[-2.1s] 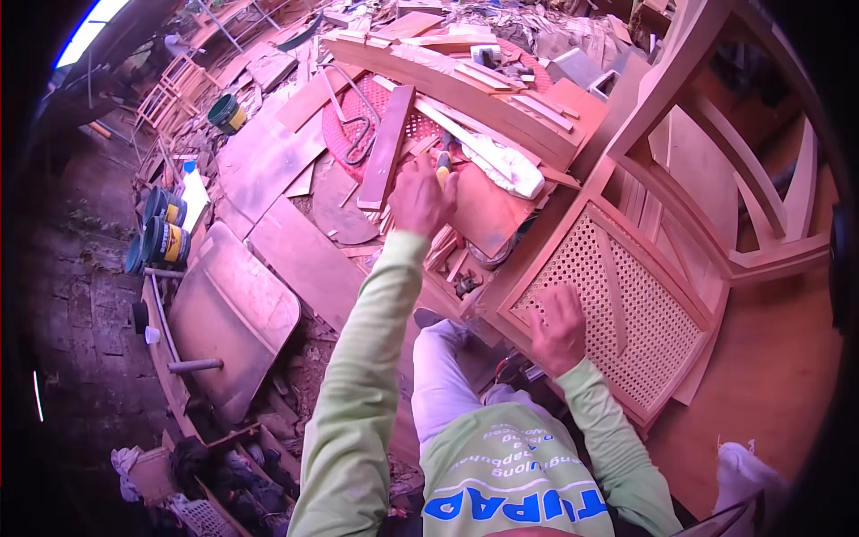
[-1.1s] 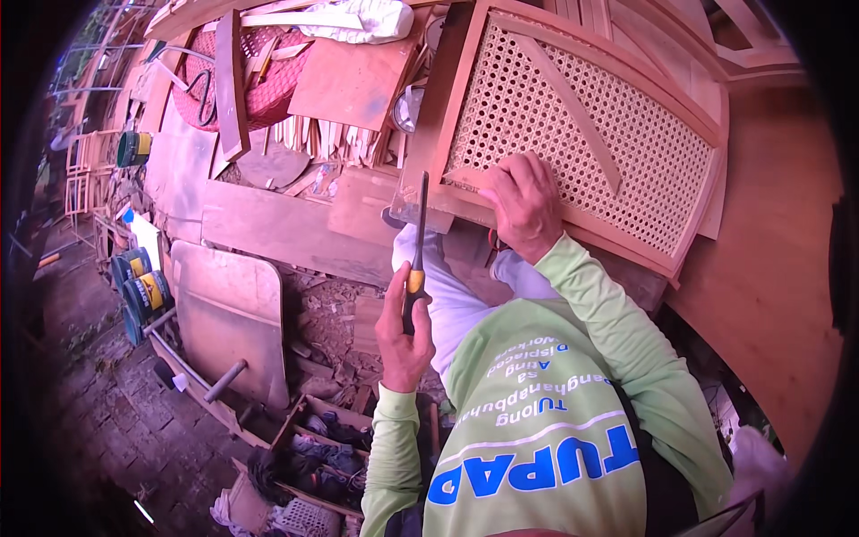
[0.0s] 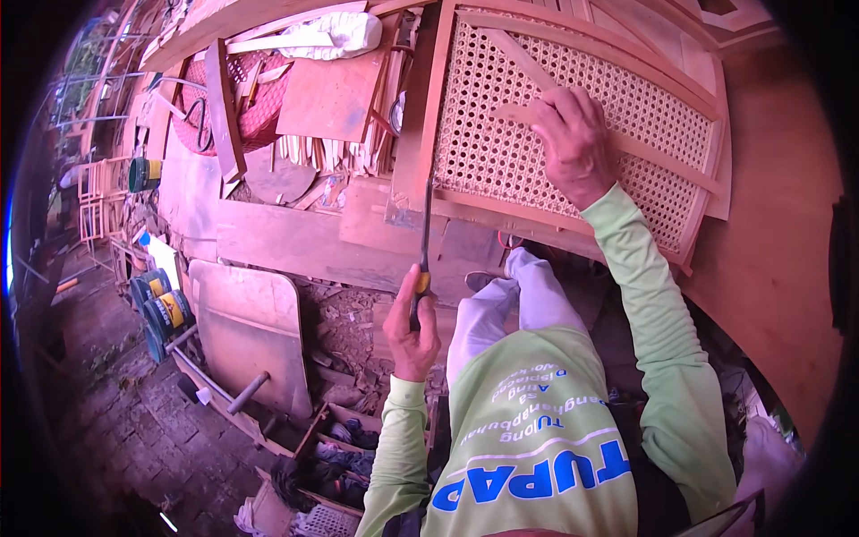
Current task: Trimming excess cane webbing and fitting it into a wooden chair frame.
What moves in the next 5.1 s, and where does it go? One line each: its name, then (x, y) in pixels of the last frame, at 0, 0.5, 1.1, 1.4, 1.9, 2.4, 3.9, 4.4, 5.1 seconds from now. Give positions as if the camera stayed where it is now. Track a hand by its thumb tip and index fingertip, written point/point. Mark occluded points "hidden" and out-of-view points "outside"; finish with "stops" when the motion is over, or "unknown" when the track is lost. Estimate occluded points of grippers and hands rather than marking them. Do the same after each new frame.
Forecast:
chisel with yellow and black handle: (424, 260) (419, 254) (432, 253) (431, 251) (434, 249) (440, 249) (461, 257) (458, 244) (456, 251)
left hand: (422, 299)/(410, 266) (416, 292)/(405, 261) (432, 292)/(418, 259) (433, 291)/(420, 258) (436, 291)/(421, 257) (443, 291)/(426, 261) (466, 308)/(446, 266) (462, 295)/(443, 256) (457, 303)/(439, 265)
right hand: (536, 129)/(532, 108) (459, 199)/(462, 186) (463, 203)/(472, 197) (461, 201)/(471, 186) (464, 207)/(476, 202) (451, 242)/(457, 223) (447, 229)/(459, 194) (449, 220)/(459, 187) (441, 235)/(456, 190)

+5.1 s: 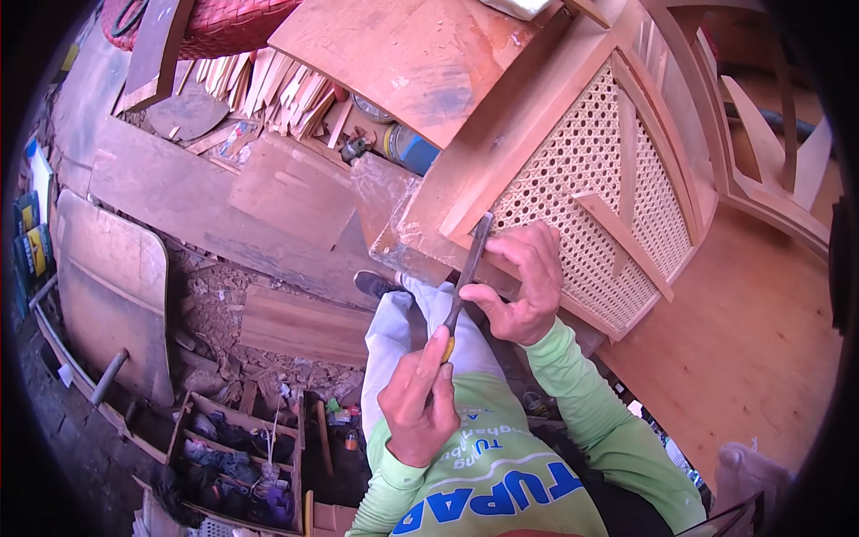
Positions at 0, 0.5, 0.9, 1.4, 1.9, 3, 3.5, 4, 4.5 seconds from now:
chisel with yellow and black handle: (455, 310) (464, 296) (446, 303) (409, 309) (404, 309) (412, 296) (411, 299) (417, 289) (415, 283)
left hand: (440, 368)/(440, 329) (444, 358)/(449, 318) (427, 355)/(431, 317) (407, 360)/(399, 322) (401, 358)/(387, 317) (404, 336)/(397, 295) (398, 346)/(393, 305) (402, 336)/(395, 295) (399, 327)/(393, 287)
right hand: (453, 294)/(492, 244) (462, 281)/(498, 236) (454, 287)/(494, 242) (437, 298)/(480, 244) (435, 295)/(476, 245) (488, 259)/(497, 260) (484, 266)/(489, 269) (482, 255)/(491, 257) (485, 254)/(492, 257)

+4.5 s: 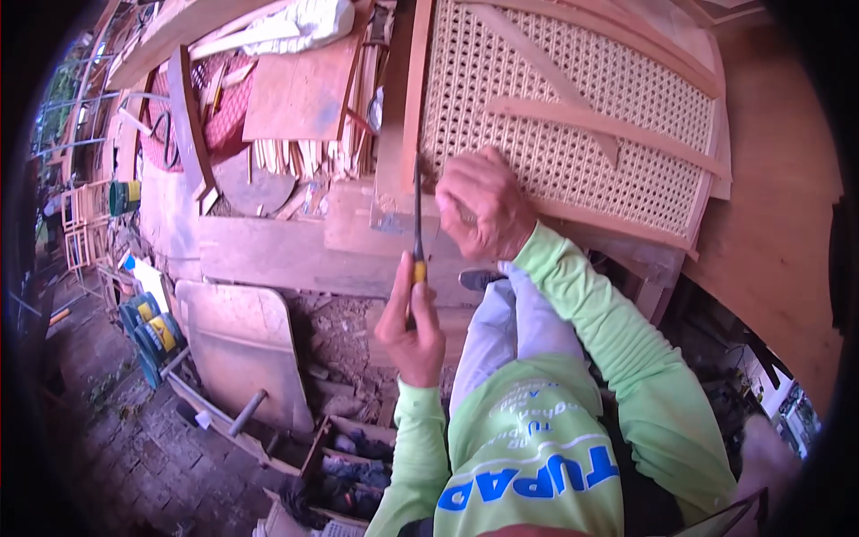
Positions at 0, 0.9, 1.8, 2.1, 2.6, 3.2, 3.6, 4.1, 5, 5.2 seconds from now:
chisel with yellow and black handle: (419, 247) (424, 249) (445, 247) (441, 260) (427, 270) (418, 253) (419, 264) (419, 247) (419, 244) (414, 256)
left hand: (417, 286)/(401, 255) (421, 284)/(406, 253) (442, 296)/(427, 264) (439, 311)/(422, 279) (419, 314)/(404, 285) (416, 298)/(401, 267) (422, 302)/(405, 271) (416, 293)/(400, 262) (412, 289)/(399, 258) (408, 298)/(396, 267)
right hand: (447, 201)/(452, 200) (450, 198)/(463, 202) (439, 217)/(435, 175) (433, 227)/(433, 177) (425, 240)/(428, 183) (428, 222)/(435, 188) (447, 204)/(443, 200) stops

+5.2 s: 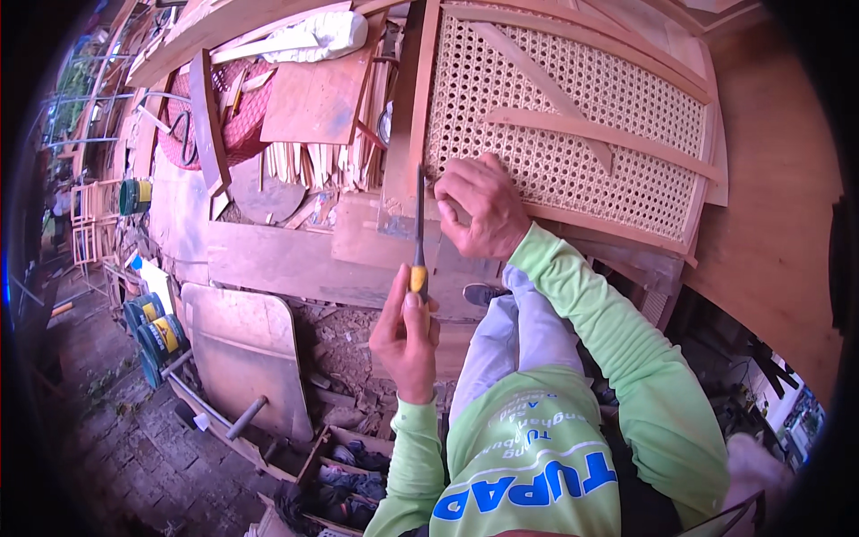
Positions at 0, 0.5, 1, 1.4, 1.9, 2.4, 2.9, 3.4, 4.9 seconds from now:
chisel with yellow and black handle: (419, 254) (419, 256) (437, 248) (431, 251) (421, 254) (420, 261) (413, 261) (415, 259) (418, 249)
left hand: (412, 294)/(402, 264) (413, 295)/(405, 267) (440, 296)/(424, 262) (427, 300)/(410, 269) (414, 303)/(398, 273) (412, 311)/(400, 280) (401, 309)/(391, 281) (405, 307)/(392, 279) (412, 292)/(400, 262)
right hand: (449, 203)/(448, 199) (454, 196)/(452, 191) (438, 213)/(445, 197) (430, 224)/(435, 184) (429, 236)/(433, 180) (430, 242)/(433, 192) (429, 244)/(428, 188) (429, 244)/(430, 185) (452, 206)/(453, 203)

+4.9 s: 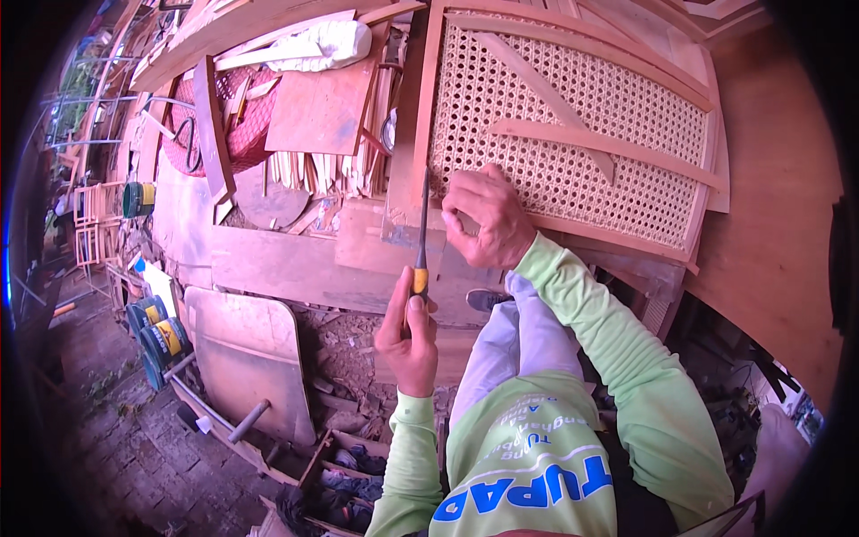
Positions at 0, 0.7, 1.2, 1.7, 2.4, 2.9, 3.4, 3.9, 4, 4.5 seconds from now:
chisel with yellow and black handle: (421, 255) (423, 253) (415, 274) (420, 264) (435, 265) (448, 243) (453, 258) (454, 267) stops
left hand: (415, 298)/(404, 267) (418, 300)/(405, 268) (404, 319)/(396, 287) (412, 308)/(401, 277) (436, 314)/(419, 284) (455, 294)/(437, 263) (461, 306)/(439, 276) (459, 314)/(442, 283) (461, 314)/(445, 283) (464, 308)/(441, 278)
right hand: (455, 213)/(456, 210) (453, 210)/(455, 209) (455, 211)/(456, 209) (455, 214)/(456, 212) (453, 217)/(447, 202) (462, 218)/(452, 195) (460, 221)/(448, 187) stops

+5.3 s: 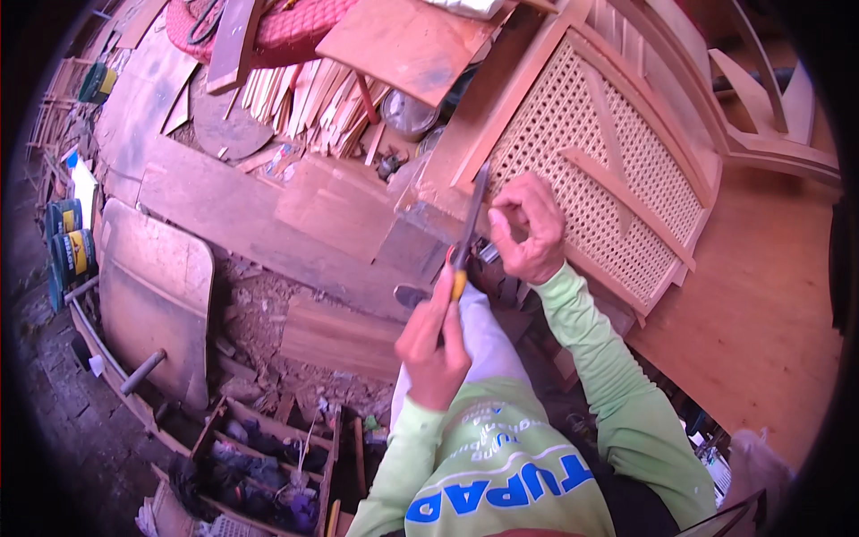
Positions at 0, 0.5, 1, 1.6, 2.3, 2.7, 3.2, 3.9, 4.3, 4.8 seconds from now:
chisel with yellow and black handle: (463, 256) (462, 271) (482, 243) (476, 258) (481, 242) (475, 252) (479, 247) (470, 254) (463, 236) (452, 246)
left hand: (447, 304)/(445, 269) (449, 316)/(446, 280) (475, 293)/(468, 257) (467, 307)/(454, 273) (476, 287)/(468, 253) (470, 300)/(458, 266) (472, 292)/(460, 259) (461, 292)/(456, 261) (443, 282)/(440, 250) (435, 282)/(436, 253)

